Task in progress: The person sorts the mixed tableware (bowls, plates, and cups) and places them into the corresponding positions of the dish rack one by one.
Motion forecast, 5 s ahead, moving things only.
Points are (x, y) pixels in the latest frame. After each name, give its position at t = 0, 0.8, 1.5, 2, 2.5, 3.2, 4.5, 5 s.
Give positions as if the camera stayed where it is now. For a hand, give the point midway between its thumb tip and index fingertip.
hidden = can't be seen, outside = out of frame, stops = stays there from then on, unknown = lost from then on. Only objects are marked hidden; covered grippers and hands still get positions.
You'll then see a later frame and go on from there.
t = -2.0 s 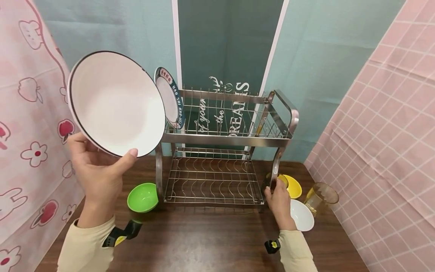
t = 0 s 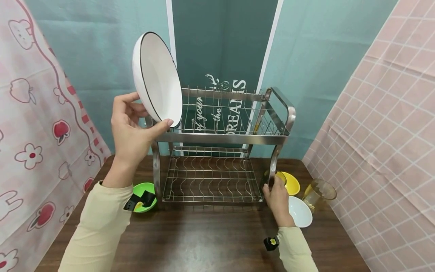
white deep plate with black rim: (158, 79) (163, 76) (166, 79) (169, 82) (171, 84) (178, 92) stops
left hand: (158, 106) (163, 91) (167, 88) (171, 88) (174, 88) (180, 93) (179, 107) (176, 120)

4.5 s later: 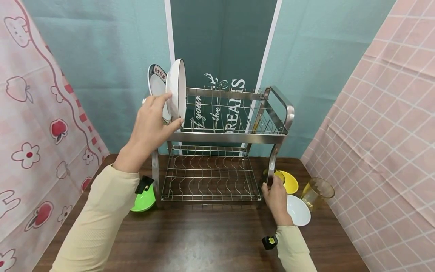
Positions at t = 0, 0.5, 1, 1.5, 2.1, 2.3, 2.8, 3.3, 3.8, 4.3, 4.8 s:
left hand: (178, 106) (175, 120) (170, 137) (165, 151) (157, 167) (153, 171) (151, 179) (146, 190) (142, 197) (140, 203) (143, 203)
right hand: (274, 182) (273, 182) (274, 183) (276, 184) (284, 185) (287, 185) (287, 182) stops

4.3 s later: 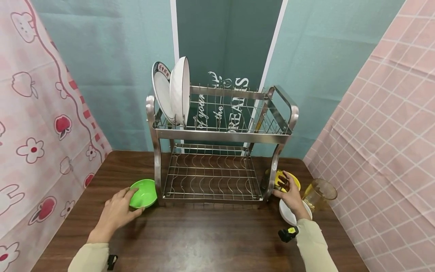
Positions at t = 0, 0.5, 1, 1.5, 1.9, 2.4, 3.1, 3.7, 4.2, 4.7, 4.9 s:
dark gray glass tumbler: (277, 184) (279, 184) (282, 186) (285, 185) (286, 188) (284, 192) (262, 192) (246, 191) (237, 188) (229, 184) (223, 185)
left hand: (142, 200) (145, 200) (150, 199) (161, 197) (167, 197) (174, 196) (189, 197) (200, 196) (204, 196) (211, 195) (212, 197)
right hand: (284, 183) (287, 182) (294, 182) (299, 184) (300, 186) (295, 187) (275, 189) (256, 188) (246, 186) (237, 182) (232, 183)

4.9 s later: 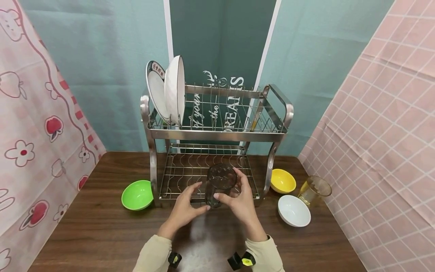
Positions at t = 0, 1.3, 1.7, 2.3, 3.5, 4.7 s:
dark gray glass tumbler: (220, 184) (211, 189) (209, 191) (210, 195) (208, 207) (210, 207)
left hand: (209, 196) (210, 199) (206, 201) (202, 202) (203, 211) (208, 209)
right hand: (229, 182) (221, 187) (222, 191) (226, 196) (217, 208) (222, 208)

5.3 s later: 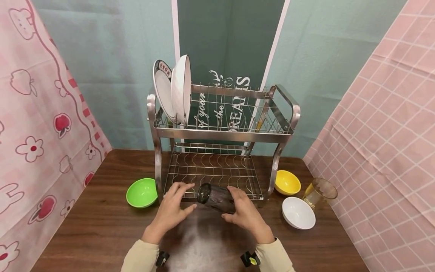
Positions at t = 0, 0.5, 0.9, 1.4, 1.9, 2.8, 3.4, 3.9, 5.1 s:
dark gray glass tumbler: (217, 198) (224, 188) (228, 182) (232, 178) (238, 174) (241, 165) (240, 162) (241, 157) (244, 156)
left hand: (198, 198) (182, 191) (171, 187) (167, 187) (161, 185) (160, 188) (160, 190) (161, 191) (163, 193)
right hand: (229, 203) (234, 195) (236, 191) (239, 186) (244, 180) (246, 171) (245, 168) (247, 163) (248, 161)

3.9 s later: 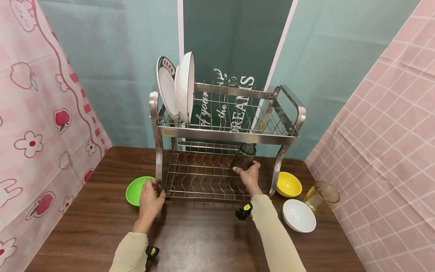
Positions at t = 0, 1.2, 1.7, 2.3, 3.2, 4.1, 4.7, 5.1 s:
right hand: (249, 164) (250, 162) (252, 162) (252, 162) (252, 164) (243, 172) (242, 180) (244, 182)

